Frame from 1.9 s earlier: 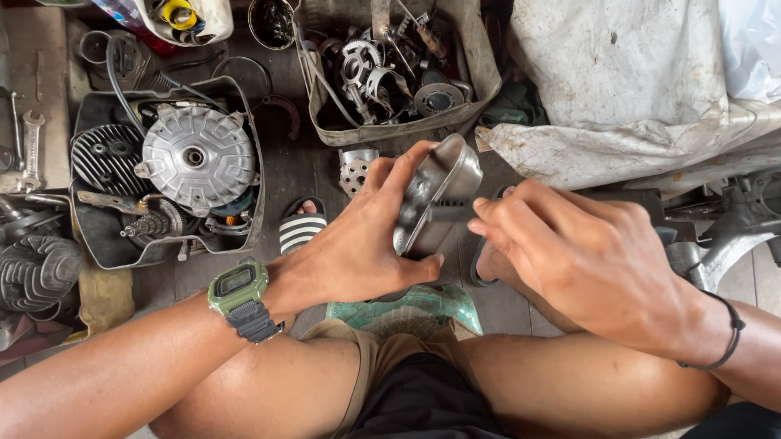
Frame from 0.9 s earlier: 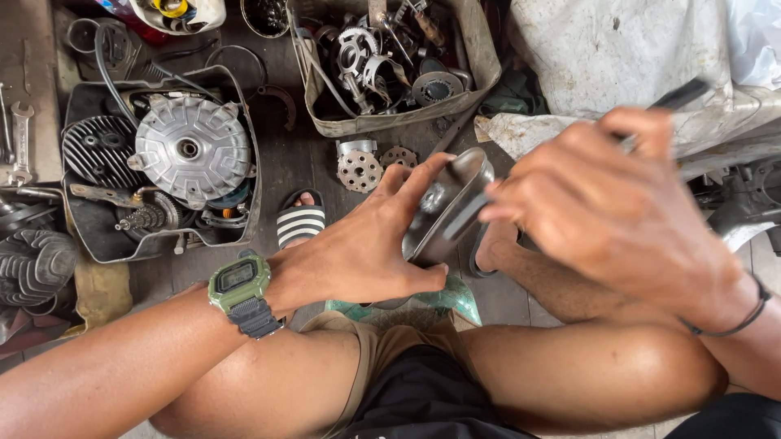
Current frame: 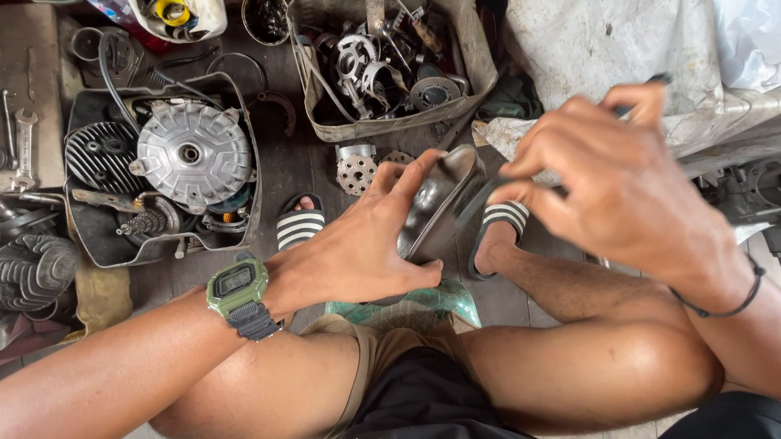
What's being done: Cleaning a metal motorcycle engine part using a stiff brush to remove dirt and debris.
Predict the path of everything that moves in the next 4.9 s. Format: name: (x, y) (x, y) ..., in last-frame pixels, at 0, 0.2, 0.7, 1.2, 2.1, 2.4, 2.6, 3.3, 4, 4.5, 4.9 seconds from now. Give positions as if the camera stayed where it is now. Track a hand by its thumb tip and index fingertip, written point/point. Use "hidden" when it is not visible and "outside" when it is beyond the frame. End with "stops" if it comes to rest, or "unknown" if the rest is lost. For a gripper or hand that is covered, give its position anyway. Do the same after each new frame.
shiny metal engine cover: (439, 210) (438, 211) (436, 212) (436, 213) (443, 219) (441, 220) (443, 217) (437, 211) (435, 202) (427, 202) (425, 200)
dark gray stiff brush: (555, 152) (551, 170) (564, 162) (555, 149) (547, 134) (537, 177) (550, 135) (572, 145) (562, 160) (574, 141) (573, 143)
left hand: (432, 270)/(437, 151) (430, 271)/(436, 153) (425, 271)/(437, 153) (428, 276)/(440, 154) (427, 287)/(443, 163) (428, 286)/(448, 164) (430, 281)/(441, 161) (429, 273)/(441, 155) (430, 261)/(430, 143) (432, 254)/(425, 136) (430, 253)/(420, 134)
right hand: (490, 189)/(520, 183) (491, 208)/(512, 199) (489, 203)/(521, 196) (511, 177)/(530, 175) (507, 168)/(521, 163) (493, 214)/(503, 197) (515, 169)/(530, 162) (491, 190)/(515, 185) (485, 202)/(500, 183) (489, 175)/(520, 163) (485, 180)/(516, 168)

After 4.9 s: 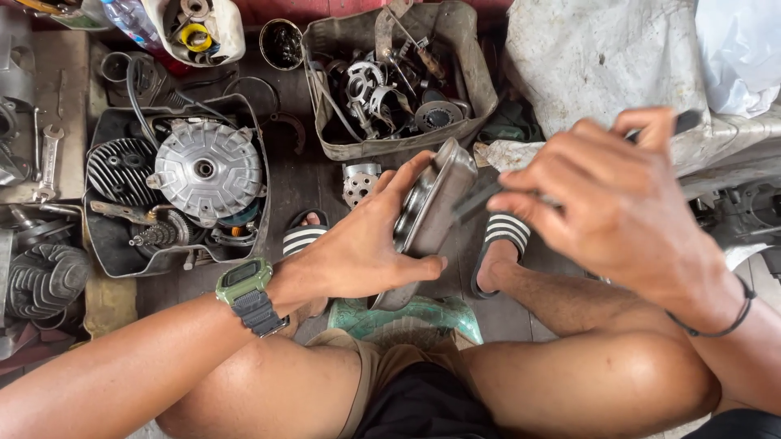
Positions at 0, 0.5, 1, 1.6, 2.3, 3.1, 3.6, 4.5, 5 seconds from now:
shiny metal engine cover: (431, 216) (428, 212) (427, 212) (428, 196) (427, 193) stops
dark gray stiff brush: (571, 163) (538, 204) (531, 220) (535, 220) (538, 196) (528, 220) (538, 194) (530, 200) (521, 221)
left hand: (435, 267)/(427, 154) (431, 268)/(427, 153) (430, 266)/(427, 151) (432, 254)/(418, 139) (433, 252)/(413, 137) (431, 254)/(418, 142) (434, 251)/(418, 138) (438, 244)/(416, 134) (434, 251)/(421, 138)
right hand: (488, 197)/(518, 186) (488, 202)/(513, 192) (484, 221)/(508, 212) (482, 229)/(509, 223) (481, 200)/(516, 195) (465, 226)/(488, 217) (482, 191)/(512, 185) (481, 204)/(500, 198) (473, 226)/(478, 214)

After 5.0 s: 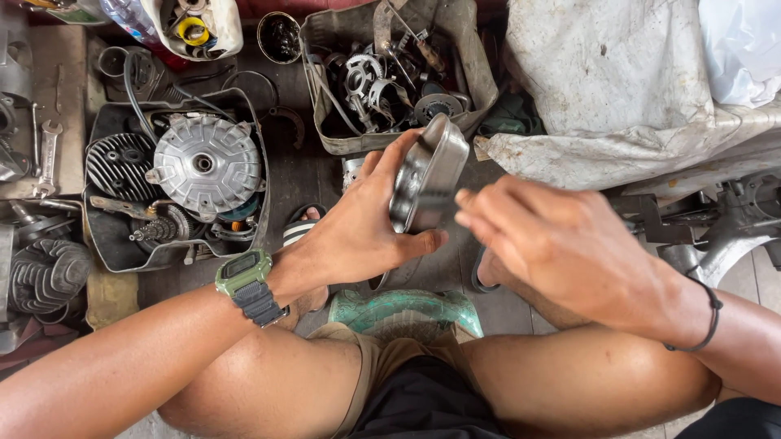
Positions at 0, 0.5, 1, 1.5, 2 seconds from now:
dark gray stiff brush: (522, 213) (532, 191) (519, 223) (524, 206) (526, 203)
right hand: (473, 219)/(478, 207) (483, 194)/(491, 186) (476, 244)/(458, 214) (478, 204)/(495, 205) (478, 198)/(495, 201)

